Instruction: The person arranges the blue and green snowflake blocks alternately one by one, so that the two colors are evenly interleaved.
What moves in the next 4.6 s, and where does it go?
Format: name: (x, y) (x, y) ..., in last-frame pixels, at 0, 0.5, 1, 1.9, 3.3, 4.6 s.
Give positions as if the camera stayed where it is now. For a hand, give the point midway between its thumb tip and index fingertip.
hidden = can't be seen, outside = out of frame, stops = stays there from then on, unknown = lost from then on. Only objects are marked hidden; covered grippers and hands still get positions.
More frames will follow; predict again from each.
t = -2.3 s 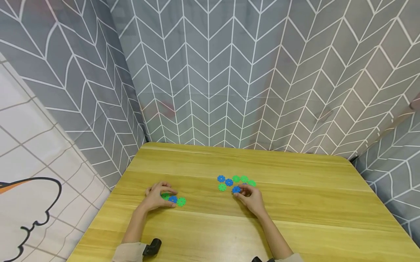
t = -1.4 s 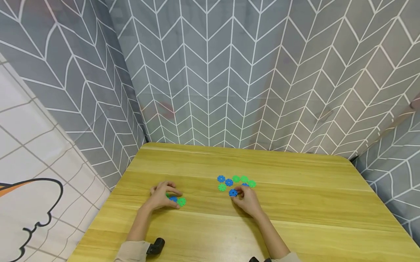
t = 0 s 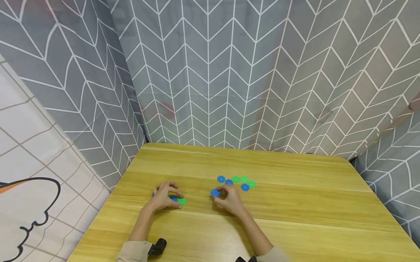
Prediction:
blue snowflake block: (215, 193) (197, 196) (191, 201) stops
right hand: (214, 197) (196, 200) (189, 205) (196, 198) (225, 196) (226, 198)

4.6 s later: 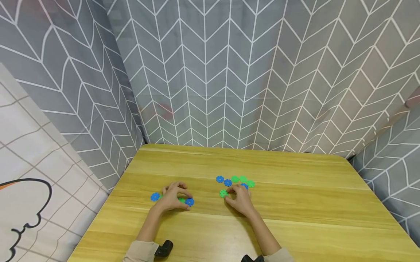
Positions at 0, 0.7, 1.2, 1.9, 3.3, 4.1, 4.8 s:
green snowflake block: (223, 194) (223, 194) (217, 195) (205, 201) (200, 202) stops
right hand: (225, 197) (225, 198) (218, 200) (206, 206) (200, 206) (199, 206) (233, 189)

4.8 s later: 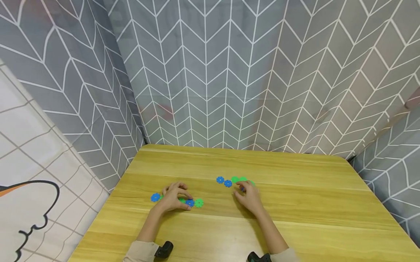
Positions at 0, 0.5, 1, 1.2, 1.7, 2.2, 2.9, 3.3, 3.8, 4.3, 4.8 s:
blue snowflake block: (243, 188) (244, 187) (245, 188) (244, 188) (242, 191) (239, 192) (240, 193) (239, 193) (240, 193) (241, 193) (230, 194)
right hand: (233, 190) (248, 187) (248, 190) (248, 191) (243, 194) (240, 196) (241, 197) (242, 197) (241, 197) (242, 197) (232, 197)

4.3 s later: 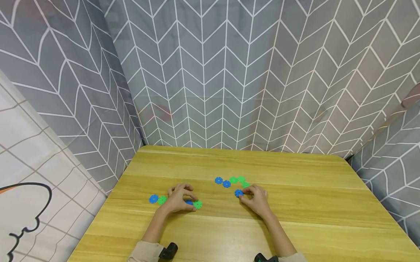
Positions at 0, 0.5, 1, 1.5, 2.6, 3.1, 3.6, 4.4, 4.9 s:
blue snowflake block: (239, 194) (229, 194) (216, 198) (209, 202) stops
right hand: (240, 197) (231, 198) (217, 202) (210, 206) (207, 207) (226, 192) (245, 187) (247, 190) (247, 190)

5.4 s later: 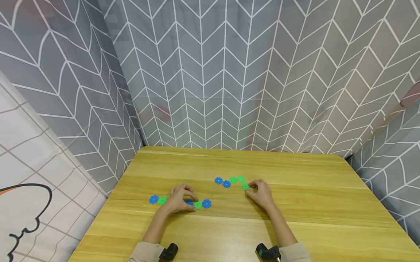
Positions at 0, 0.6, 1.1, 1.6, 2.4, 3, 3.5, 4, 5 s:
green snowflake block: (245, 186) (246, 187) (245, 187) (245, 187) (245, 187) (237, 190) (223, 201) (222, 203) (218, 205)
left hand: (196, 209) (196, 209) (204, 207) stops
right hand: (247, 192) (247, 191) (247, 191) (247, 191) (247, 191) (238, 195) (226, 205) (224, 207) (220, 209)

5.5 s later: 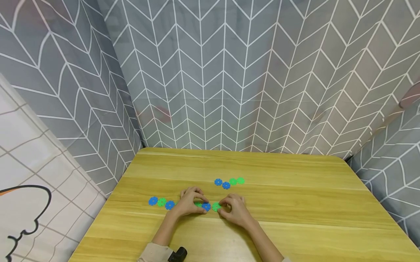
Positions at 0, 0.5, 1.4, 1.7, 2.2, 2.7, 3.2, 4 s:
right hand: (217, 211) (217, 210) (226, 199) (231, 191) (228, 185) (227, 186) (228, 192) (233, 194)

